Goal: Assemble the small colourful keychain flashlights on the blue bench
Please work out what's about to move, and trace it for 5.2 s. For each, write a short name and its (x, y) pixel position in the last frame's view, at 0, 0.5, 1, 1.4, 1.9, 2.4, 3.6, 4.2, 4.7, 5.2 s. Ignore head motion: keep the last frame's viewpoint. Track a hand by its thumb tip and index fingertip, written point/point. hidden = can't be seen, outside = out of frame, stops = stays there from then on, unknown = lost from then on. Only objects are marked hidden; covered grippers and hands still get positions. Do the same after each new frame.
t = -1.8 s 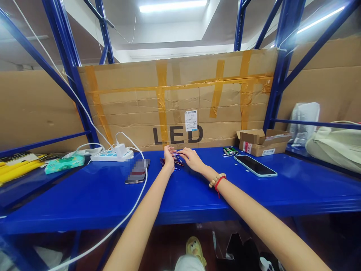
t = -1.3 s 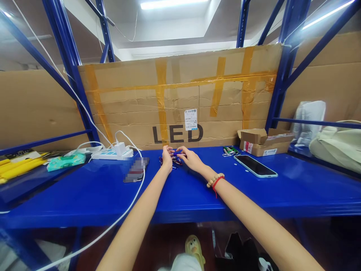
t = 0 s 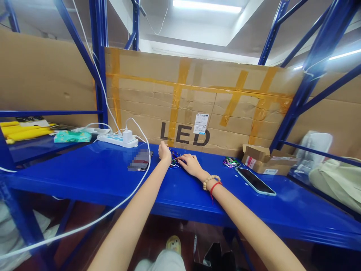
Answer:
blue keychain flashlight body: hidden (181, 149) (183, 149) (180, 152) (180, 153) (181, 151) (186, 148) (184, 151) (186, 155) (186, 152)
left hand: (163, 141)/(168, 145) (174, 144)/(176, 148) (185, 146)/(185, 147) (171, 141)/(179, 143) (169, 142)/(180, 143) (173, 142)/(180, 146) (186, 143)/(186, 152) (186, 149)/(185, 153) (187, 154)/(186, 158) (185, 149)/(186, 154)
right hand: (178, 161)/(176, 161) (187, 153)/(182, 149) (184, 152)/(180, 151) (185, 153)/(181, 153) (182, 155)/(180, 154) (185, 153)/(181, 150) (189, 147)/(183, 148) (187, 153)/(184, 151) (185, 160)/(186, 162) (186, 154)/(187, 159)

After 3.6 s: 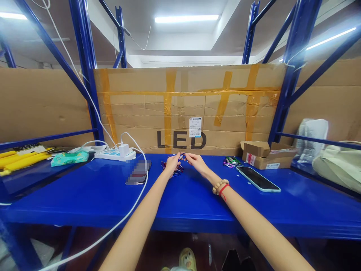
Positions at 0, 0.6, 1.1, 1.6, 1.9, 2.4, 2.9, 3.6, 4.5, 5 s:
left hand: (182, 150)/(183, 159) (183, 155)/(182, 160) (184, 160)/(184, 164) (182, 155)/(183, 160) (181, 155)/(182, 154) (184, 155)/(182, 160) (184, 157)/(183, 161) (183, 158)/(184, 164) (179, 158)/(182, 156) (180, 158)/(182, 156)
right hand: (185, 154)/(180, 154) (184, 160)/(181, 157) (184, 166)/(185, 169) (184, 161)/(185, 166) (184, 159)/(184, 165) (183, 159)/(184, 167) (183, 164)/(188, 170) (183, 165)/(186, 170) (184, 161)/(187, 167) (185, 159)/(186, 166)

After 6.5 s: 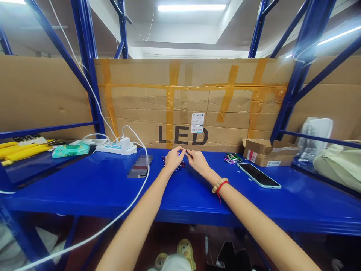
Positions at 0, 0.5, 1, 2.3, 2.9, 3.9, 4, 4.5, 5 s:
blue flashlight end cap: hidden hidden hidden hidden (188, 151) (191, 158) stops
left hand: (185, 149)/(185, 152) (184, 152)/(184, 154) (184, 144)/(185, 149) (184, 150)/(183, 154) (180, 148)/(182, 149) (180, 151)/(180, 147) (180, 150)/(180, 147) (184, 150)/(185, 148) (189, 163)/(190, 155)
right hand: (187, 154)/(185, 156) (185, 154)/(183, 160) (186, 149)/(183, 148) (185, 158)/(185, 159) (186, 153)/(186, 157) (193, 157)/(194, 164) (191, 152)/(191, 160) (185, 152)/(185, 156) (197, 161)/(196, 161)

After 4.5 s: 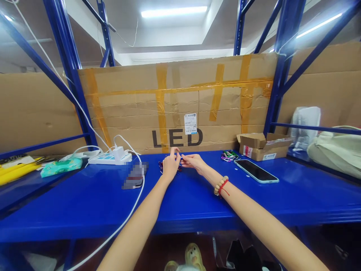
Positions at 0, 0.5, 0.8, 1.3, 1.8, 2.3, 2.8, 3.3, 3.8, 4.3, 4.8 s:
silver button battery: hidden hidden (187, 170) (187, 170) (185, 158) (181, 154) hidden hidden hidden hidden hidden
silver button battery: hidden hidden (189, 171) (189, 171) (189, 171) (189, 171) (189, 171) (187, 170) (183, 153) (181, 156) (181, 159)
left hand: (179, 154)/(180, 152) (185, 167)/(186, 158) (185, 159)/(184, 156) (184, 159)/(183, 155) (183, 157)/(183, 154) (183, 157)/(184, 152) (179, 152)/(178, 150) (182, 152)/(183, 151) (180, 160)/(184, 155) stops
right hand: (180, 156)/(180, 160) (194, 164)/(193, 164) (189, 164)/(188, 163) (186, 170)/(187, 170) (185, 159)/(186, 159) (182, 154)/(181, 156) (181, 162)/(182, 157) (187, 171)/(189, 169) (184, 153)/(183, 153) (182, 156)/(181, 157) (181, 160)/(181, 160)

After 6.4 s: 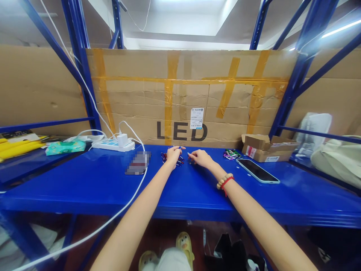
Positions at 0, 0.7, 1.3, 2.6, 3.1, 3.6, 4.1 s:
blue keychain flashlight body: (178, 148) (179, 148) (179, 149) (178, 150) (180, 151) (183, 153) (187, 148)
left hand: (181, 152)/(185, 148) (181, 152)/(185, 148) (181, 154)/(185, 152) (179, 146)/(181, 153) (179, 148)/(182, 156) (184, 150)/(185, 159) (184, 143)/(187, 155)
right hand: (189, 156)/(189, 160) (192, 160)/(191, 160) (185, 149)/(183, 150) (188, 150)/(188, 150) (184, 149)/(184, 150) (187, 152)/(190, 158) (187, 145)/(194, 155)

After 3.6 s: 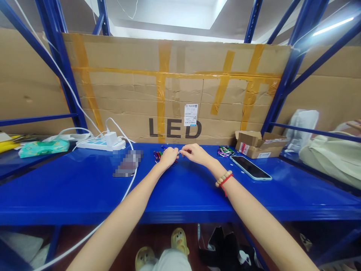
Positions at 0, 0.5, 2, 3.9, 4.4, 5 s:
blue keychain flashlight body: (177, 152) (180, 147) (195, 158) hidden (184, 147) (183, 146)
left hand: (177, 148)/(179, 158) (177, 141)/(180, 154) (196, 151)/(196, 159) unknown
right hand: (181, 151)/(184, 157) (180, 144)/(188, 154) (198, 157)/(198, 163) (193, 156)/(194, 158) (193, 148)/(192, 156) (191, 153)/(187, 148)

